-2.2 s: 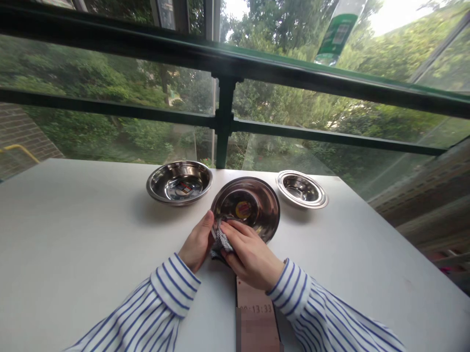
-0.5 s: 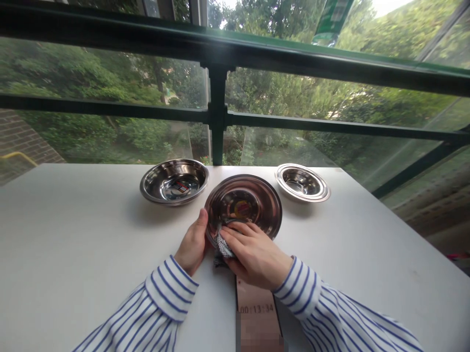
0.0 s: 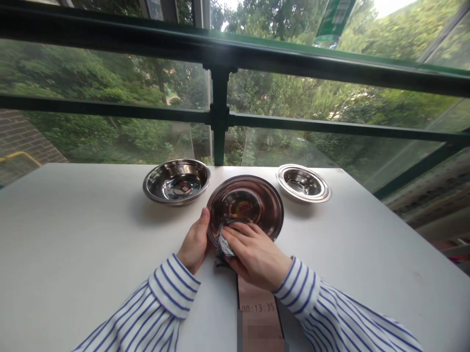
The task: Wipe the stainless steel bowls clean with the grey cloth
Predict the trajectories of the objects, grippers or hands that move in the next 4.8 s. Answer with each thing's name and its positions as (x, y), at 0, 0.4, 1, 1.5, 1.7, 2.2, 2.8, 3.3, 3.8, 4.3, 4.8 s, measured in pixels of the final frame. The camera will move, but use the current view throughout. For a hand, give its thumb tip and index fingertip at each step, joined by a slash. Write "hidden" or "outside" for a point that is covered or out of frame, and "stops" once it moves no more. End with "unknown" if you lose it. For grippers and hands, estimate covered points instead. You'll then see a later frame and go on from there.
grey patterned cloth: (225, 246) (226, 246) (224, 245) (222, 242) (231, 247) (232, 248) (234, 248) (229, 239) (230, 243) stops
right hand: (228, 257)/(220, 234) (232, 258)/(222, 235) (228, 257)/(219, 233) (227, 253)/(218, 230) (236, 258)/(226, 240) (234, 257)/(226, 239) (238, 260)/(228, 241) (231, 249)/(224, 227) (235, 252)/(225, 234) (233, 254)/(222, 234) (231, 253)/(224, 236)

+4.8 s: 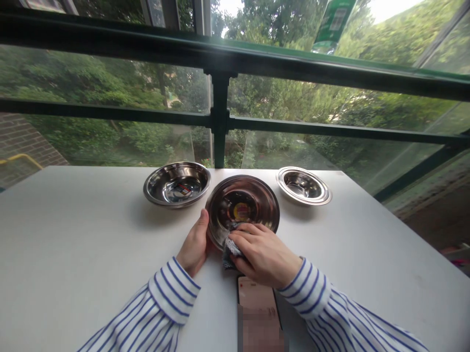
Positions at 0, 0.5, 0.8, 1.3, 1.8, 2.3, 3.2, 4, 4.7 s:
right hand: (232, 256)/(225, 239) (233, 256)/(226, 240) (234, 256)/(223, 238) (240, 261)/(223, 243) (241, 263)/(226, 244) (239, 260)/(228, 240) (231, 255)/(219, 233) (232, 256)/(222, 235) (235, 263)/(220, 242)

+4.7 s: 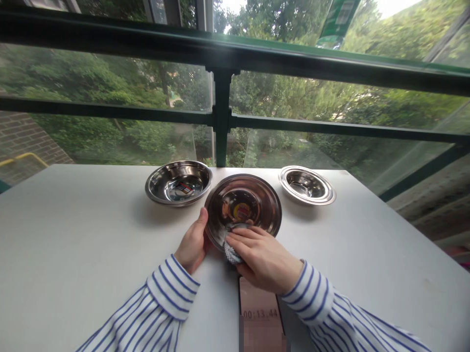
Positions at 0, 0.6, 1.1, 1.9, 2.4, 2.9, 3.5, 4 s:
right hand: (236, 262)/(221, 241) (244, 263)/(232, 248) (237, 262)/(226, 245) (247, 258)/(233, 241) (245, 257)/(233, 243) (241, 261)/(229, 244) (241, 259)/(234, 247) (239, 258)/(227, 242)

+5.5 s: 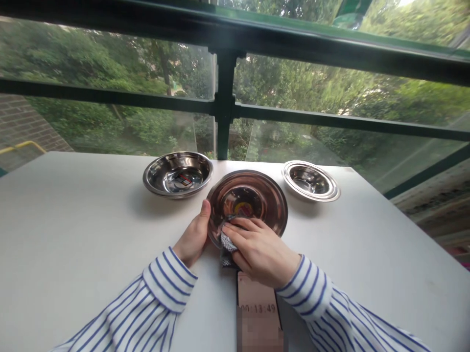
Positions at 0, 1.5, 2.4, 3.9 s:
grey patterned cloth: (228, 242) (231, 246) (240, 250) (237, 236)
right hand: (239, 252)/(226, 232) (234, 253)/(219, 233) (244, 261)/(231, 243) (241, 251)/(235, 231)

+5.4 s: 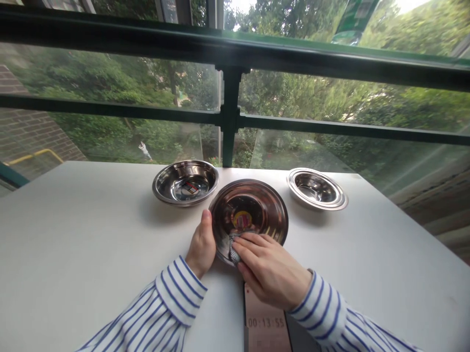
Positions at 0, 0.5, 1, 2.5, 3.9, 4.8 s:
grey patterned cloth: (234, 250) (239, 250) (242, 250) (229, 247) (224, 247) (232, 248)

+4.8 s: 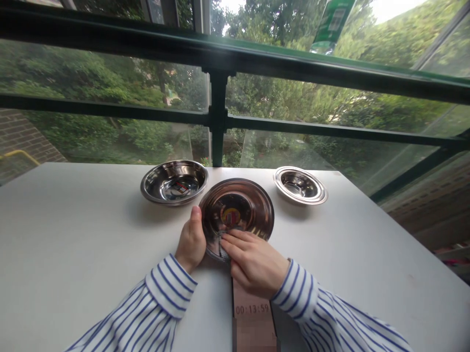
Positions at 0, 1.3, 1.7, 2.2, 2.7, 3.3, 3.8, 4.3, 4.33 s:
grey patterned cloth: (222, 245) (238, 241) (221, 244) (222, 244) (230, 246) (215, 243) (214, 243) (235, 241) (241, 238)
right hand: (233, 262)/(220, 243) (241, 254)/(240, 255) (230, 255)/(223, 250) (227, 254)/(220, 248) (232, 254)/(228, 255) (225, 262)/(215, 247) (227, 263)/(215, 247) (239, 257)/(231, 252) (242, 255)/(236, 252)

